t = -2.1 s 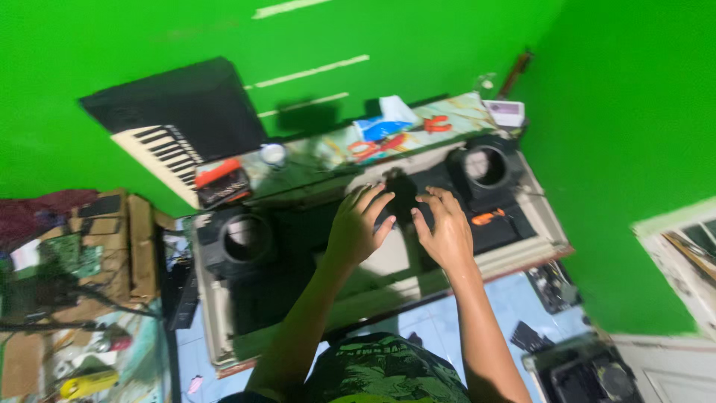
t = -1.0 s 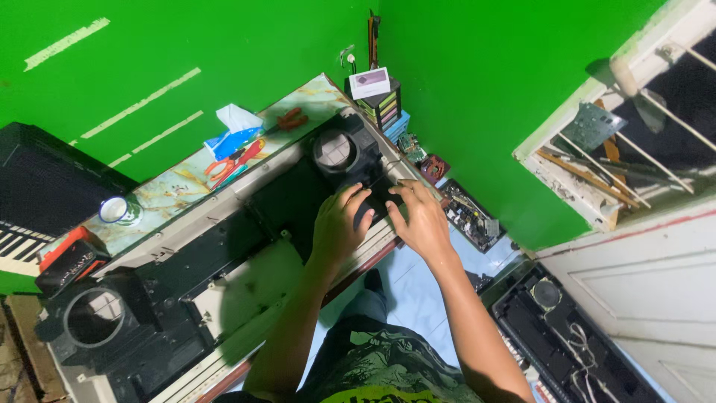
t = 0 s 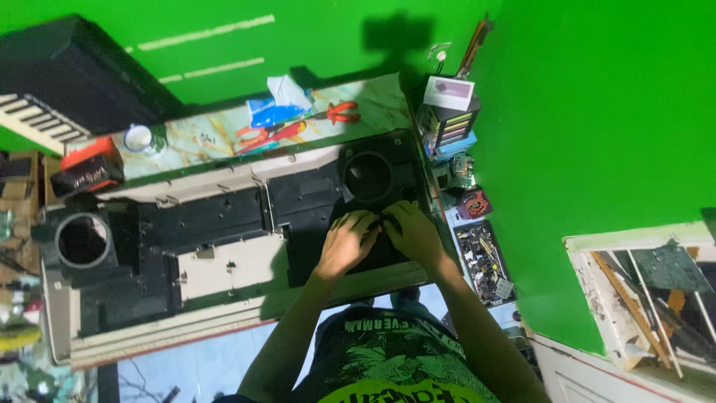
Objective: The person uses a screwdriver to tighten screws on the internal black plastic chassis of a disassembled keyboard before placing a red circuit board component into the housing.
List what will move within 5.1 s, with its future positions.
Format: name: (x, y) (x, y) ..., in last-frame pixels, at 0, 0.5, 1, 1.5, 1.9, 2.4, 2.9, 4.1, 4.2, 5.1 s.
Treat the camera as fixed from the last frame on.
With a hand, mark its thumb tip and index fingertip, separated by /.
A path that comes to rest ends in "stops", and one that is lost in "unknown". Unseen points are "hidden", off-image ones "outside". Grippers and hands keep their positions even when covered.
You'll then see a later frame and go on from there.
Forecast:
orange and black handled screwdriver: (379, 228) (376, 228) (373, 227) (406, 217) (427, 215) (434, 211) (433, 202) (421, 191) (421, 190) (405, 197)
left hand: (375, 231)/(374, 215) (374, 245)/(377, 232) (371, 234)/(360, 214) (410, 223)/(401, 204) (436, 219)/(425, 198) (429, 220)/(425, 204) (430, 218)/(426, 204) (424, 208)/(411, 195) (426, 209)/(411, 196) (418, 213)/(404, 206)
right hand: (386, 224)/(387, 211) (390, 236)/(385, 226) (392, 230)/(391, 224) (413, 223)/(408, 210) (433, 219)/(425, 207) (441, 218)/(441, 210) (439, 210)/(435, 203) (432, 195)/(432, 192) (432, 193)/(431, 191) (418, 202)/(420, 196)

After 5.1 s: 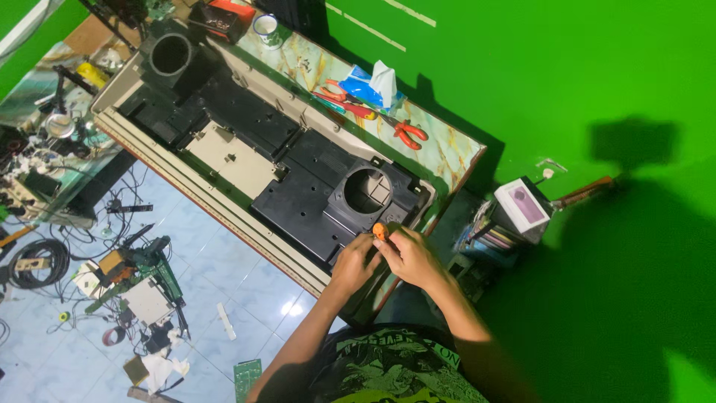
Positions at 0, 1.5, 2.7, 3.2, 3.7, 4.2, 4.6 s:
orange and black handled screwdriver: (379, 232) (383, 230) (401, 220) (401, 216) (396, 225) stops
left hand: (379, 255)/(376, 240) (401, 259)/(390, 247) (401, 257)/(393, 245) (400, 252)/(391, 244) (398, 253)/(390, 248) stops
right hand: (376, 242)/(385, 241) (387, 240)/(387, 239) (401, 231)/(400, 230) (400, 228)/(398, 227) (395, 235)/(393, 231) stops

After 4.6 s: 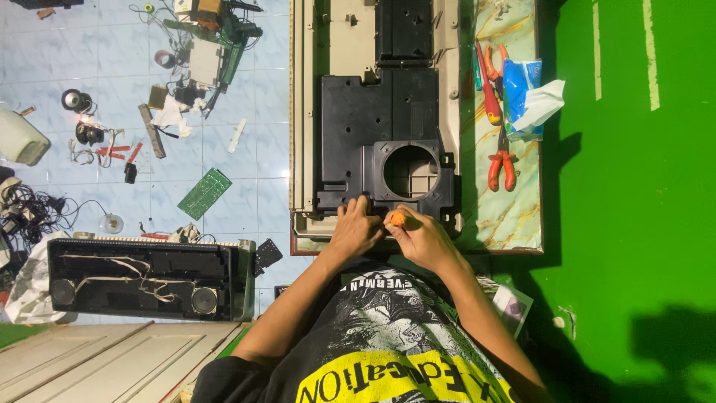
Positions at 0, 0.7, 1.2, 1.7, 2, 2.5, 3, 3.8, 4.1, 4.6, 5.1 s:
orange and black handled screwdriver: (397, 219) (400, 240) (404, 236) (394, 232) (400, 228) (401, 226) hidden hidden hidden hidden hidden
right hand: (388, 224)/(389, 221) (395, 248)/(388, 238) (400, 243)/(404, 229) (388, 240)/(388, 228) (385, 235)/(395, 227) (390, 225)/(402, 218) (399, 225)/(407, 220) (390, 228)/(409, 234) (385, 228)/(405, 232) (392, 223)/(409, 228) (387, 225)/(401, 226)

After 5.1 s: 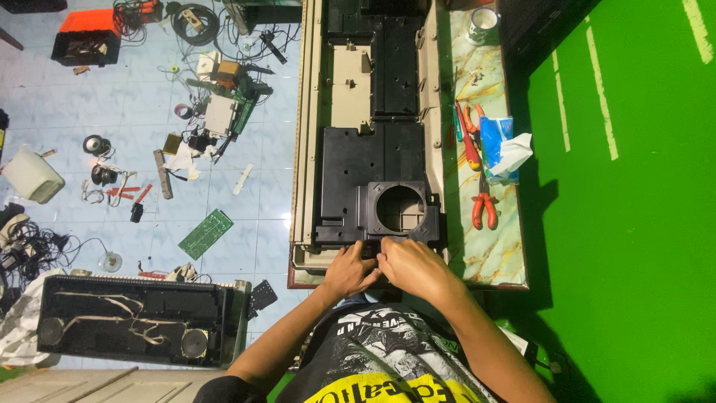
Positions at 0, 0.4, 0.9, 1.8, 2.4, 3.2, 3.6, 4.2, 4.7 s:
right hand: (378, 256)/(391, 257) (378, 257)/(389, 256) (384, 260)/(394, 257) (380, 258)/(392, 257) (378, 260)/(381, 249) (372, 254)/(392, 245) (383, 249)/(386, 242) (382, 259)/(378, 245) (379, 239)/(392, 241)

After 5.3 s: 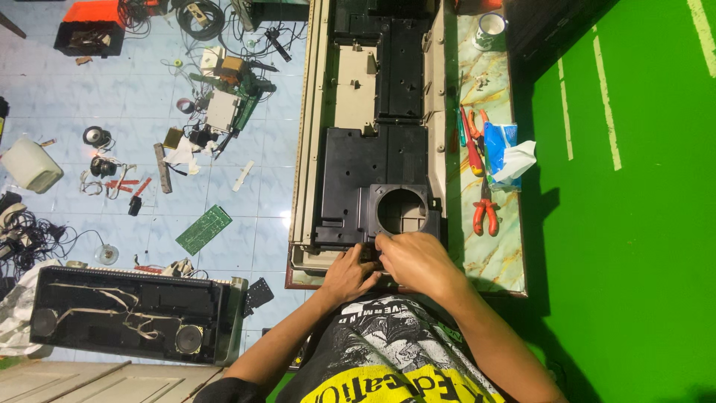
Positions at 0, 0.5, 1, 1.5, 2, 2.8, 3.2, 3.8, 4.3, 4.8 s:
right hand: (382, 257)/(388, 249) (388, 243)/(393, 242) (382, 258)/(386, 246) (382, 238)/(397, 243) (379, 258)/(384, 242) (375, 249)/(380, 237) (373, 250)/(385, 236) (376, 247)/(381, 238) (371, 255)/(389, 250) (375, 248)/(383, 245)

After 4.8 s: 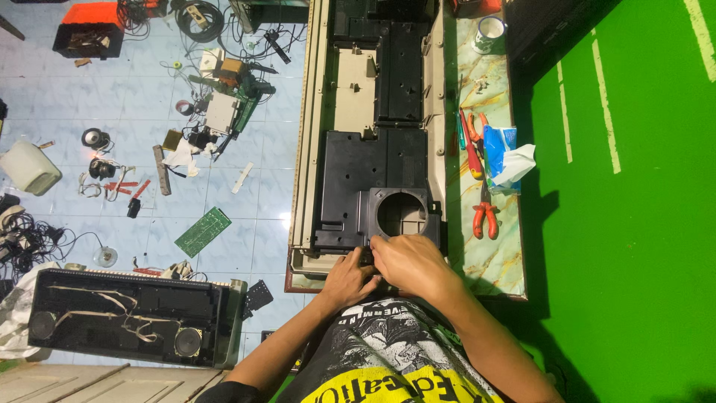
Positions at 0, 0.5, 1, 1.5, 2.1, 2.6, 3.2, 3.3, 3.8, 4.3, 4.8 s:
left hand: (379, 280)/(375, 268) (379, 279)/(375, 269) (383, 273)/(376, 266) (382, 280)/(371, 272) (394, 291)/(381, 278) (394, 290)/(383, 267) (396, 295)/(387, 268) (396, 296)/(387, 268) (392, 286)/(385, 273) (387, 291)/(382, 277) (390, 284)/(384, 273)

